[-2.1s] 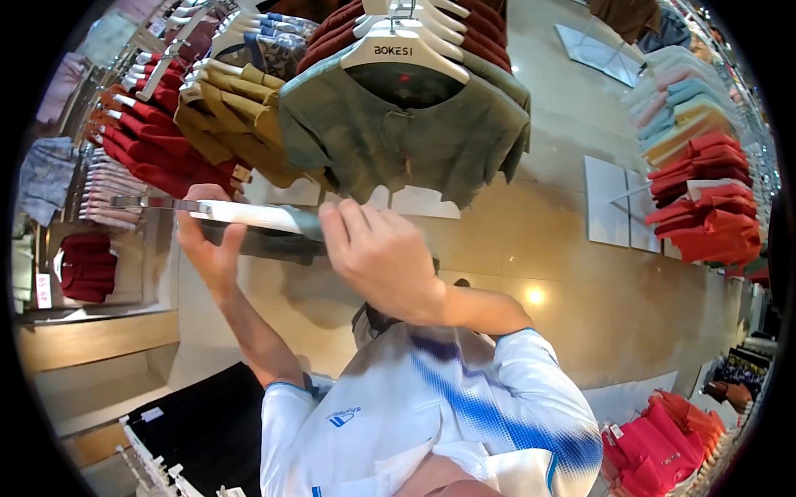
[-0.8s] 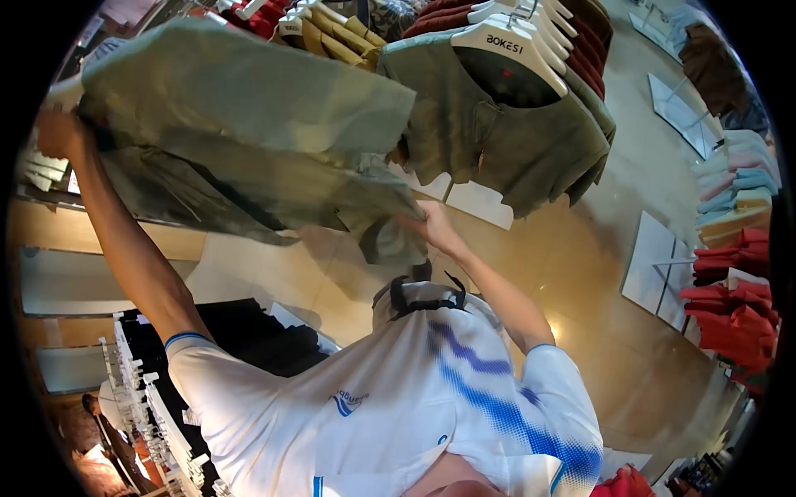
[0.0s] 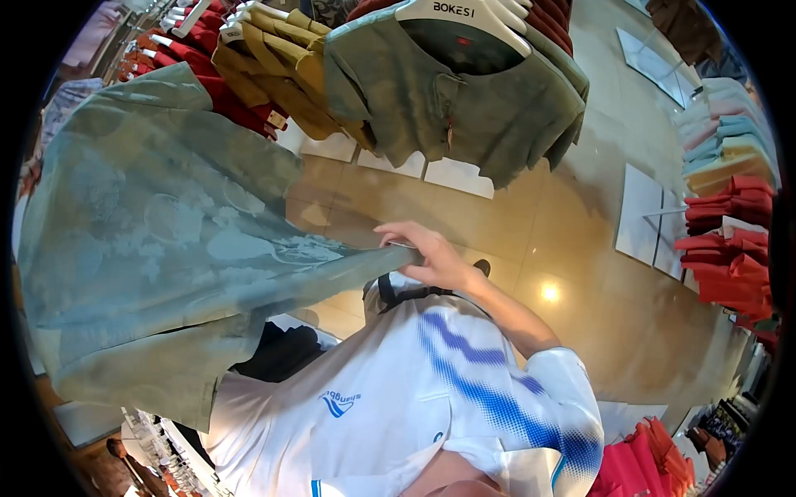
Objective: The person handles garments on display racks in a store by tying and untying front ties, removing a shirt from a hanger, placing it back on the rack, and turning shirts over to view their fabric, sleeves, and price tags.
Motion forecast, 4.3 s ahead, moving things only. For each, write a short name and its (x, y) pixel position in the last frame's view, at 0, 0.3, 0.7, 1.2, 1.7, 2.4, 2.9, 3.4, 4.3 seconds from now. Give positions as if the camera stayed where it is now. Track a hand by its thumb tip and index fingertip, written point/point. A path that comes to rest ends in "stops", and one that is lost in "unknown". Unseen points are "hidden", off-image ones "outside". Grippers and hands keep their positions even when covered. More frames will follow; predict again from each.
green patterned shirt on white hanger: (168, 242) (178, 235) (174, 232) (152, 225) (170, 205) (206, 216) (224, 212) (227, 243) (302, 139)
left hand: (45, 174)/(42, 183) (51, 166)/(49, 172) (51, 166)/(52, 159) (44, 171)/(48, 152) unknown
right hand: (397, 269)/(389, 239) (407, 277)/(409, 245) (400, 262)/(406, 236) (388, 264)/(396, 246) (353, 172)/(352, 130) (360, 76)/(343, 86) (416, 68)/(397, 87) (405, 148)/(407, 139) (436, 170)/(450, 136)

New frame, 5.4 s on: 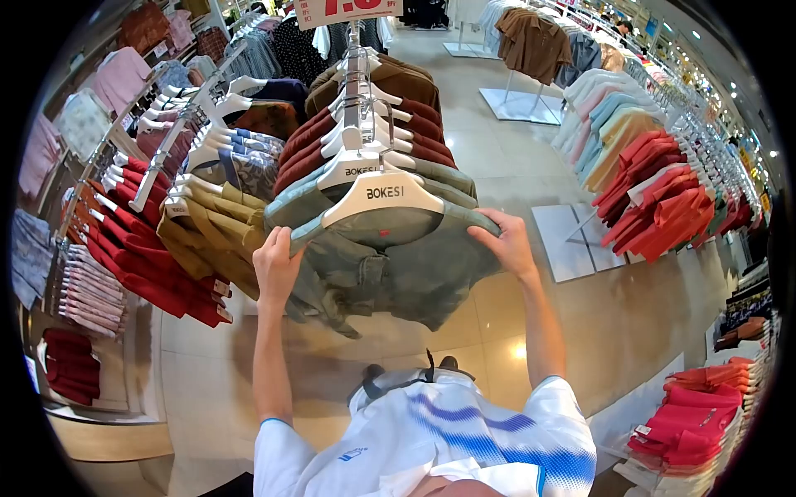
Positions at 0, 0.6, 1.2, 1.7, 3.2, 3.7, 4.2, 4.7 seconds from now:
green patterned shirt on white hanger: (383, 258) (382, 255) (375, 246) (372, 256) (372, 252) (387, 269) (403, 257) (388, 258)
left hand: (306, 240)/(291, 233) (313, 242)/(309, 239) (295, 229)/(291, 223) (285, 230)/(290, 233) (351, 300)/(345, 292) (359, 306)/(343, 304) (407, 263)/(390, 243) (393, 283)/(387, 274)
right hand: (471, 229)/(475, 212) (465, 222)/(465, 209) (461, 206)/(463, 191) (452, 216)/(453, 199) (431, 281)/(429, 280) (452, 282)/(436, 286) (456, 300)/(439, 300) (448, 293)/(451, 273)

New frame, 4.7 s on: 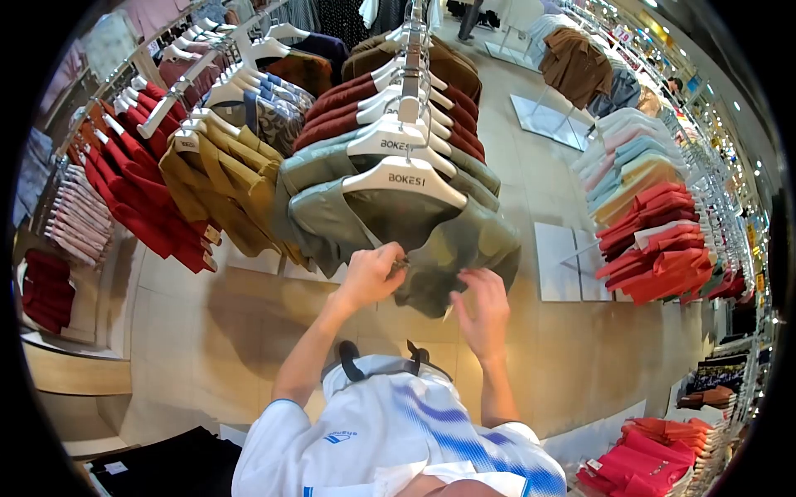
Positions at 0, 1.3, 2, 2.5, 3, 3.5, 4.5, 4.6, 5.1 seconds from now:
green patterned shirt on white hanger: (404, 242) (397, 237) stops
left hand: (402, 269)/(399, 259) (392, 270)/(395, 262) (387, 270)/(394, 265) (315, 236)/(313, 227) (254, 233)/(257, 228) (289, 230)/(284, 221) (327, 265)/(325, 253) (330, 266)/(328, 257) (376, 265)/(368, 267)
right hand: (458, 292)/(466, 273) (404, 265)/(412, 264) (405, 273)/(411, 269) (447, 248)/(448, 242) (518, 253)/(511, 255) (524, 238)/(514, 245) (469, 282)/(467, 282) (462, 284)/(461, 282) (433, 267)/(429, 259)

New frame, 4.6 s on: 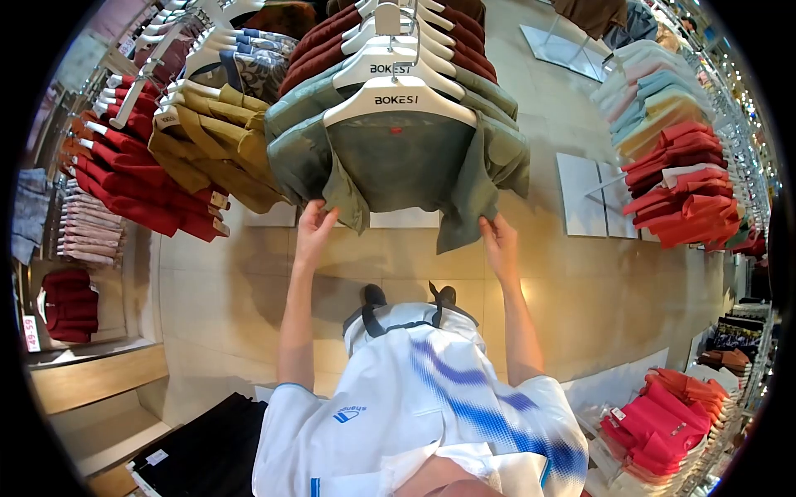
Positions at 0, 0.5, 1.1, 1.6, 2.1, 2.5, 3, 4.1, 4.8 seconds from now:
left hand: (335, 212)/(332, 202) (382, 206)/(374, 208) (381, 191)/(379, 192) (371, 184)/(373, 182) (384, 187)/(380, 185) (387, 192)/(379, 188) (382, 186)/(373, 186) (387, 186)/(379, 187) (392, 192)/(381, 192)
right hand: (482, 219)/(481, 217) (448, 202)/(443, 193) (432, 166)/(421, 141) (429, 195)/(424, 186) (424, 202)/(427, 191) (413, 199)/(414, 184) (409, 192)/(407, 181) (404, 194)/(403, 183) (400, 198)/(411, 190)

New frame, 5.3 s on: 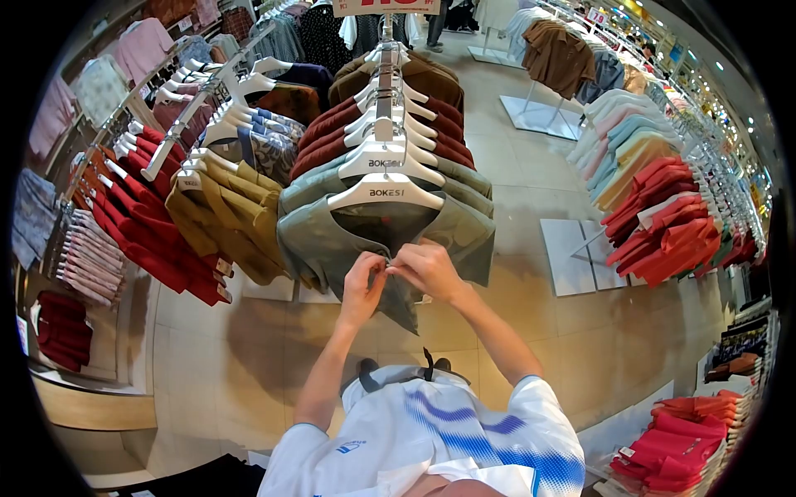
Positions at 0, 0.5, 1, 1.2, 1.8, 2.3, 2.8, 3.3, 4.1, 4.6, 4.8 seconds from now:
left hand: (389, 270)/(385, 264) (387, 273)/(383, 270) (381, 267)/(379, 263) (389, 261)/(392, 250) (395, 266)/(390, 251) (369, 276)/(366, 271) (365, 278)/(364, 277) (371, 279)/(370, 278) (377, 299)/(373, 299) (384, 300)/(383, 300) (391, 309)/(389, 311)
right hand: (393, 271)/(403, 266) (393, 274)/(398, 268) (391, 268)/(393, 262) (399, 249)/(399, 244) (399, 243)/(395, 239) (423, 243)/(424, 230) (391, 251)/(406, 247) (385, 242)/(397, 242) (421, 301)/(424, 299) (429, 305)/(429, 294) (411, 313)/(409, 309)

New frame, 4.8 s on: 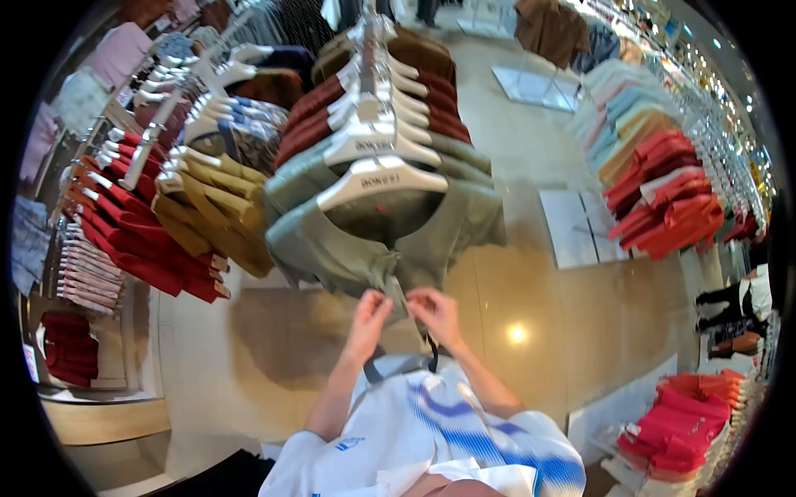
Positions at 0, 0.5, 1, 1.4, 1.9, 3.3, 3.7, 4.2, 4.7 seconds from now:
left hand: (390, 299)/(389, 301) (394, 293)/(391, 294) (371, 287)/(369, 289) (399, 295)/(392, 296) (395, 294)/(389, 293) (394, 289)/(393, 288) (383, 283)/(385, 282) (379, 279)/(377, 280) (377, 273)/(376, 274)
right hand: (412, 303)/(409, 298) (405, 237)/(425, 218) (434, 286)/(443, 278) (416, 309)/(413, 298) (412, 297)/(413, 287) (416, 291)/(416, 284) (422, 288)/(424, 281) (399, 260)/(388, 245) (399, 286)/(397, 277)

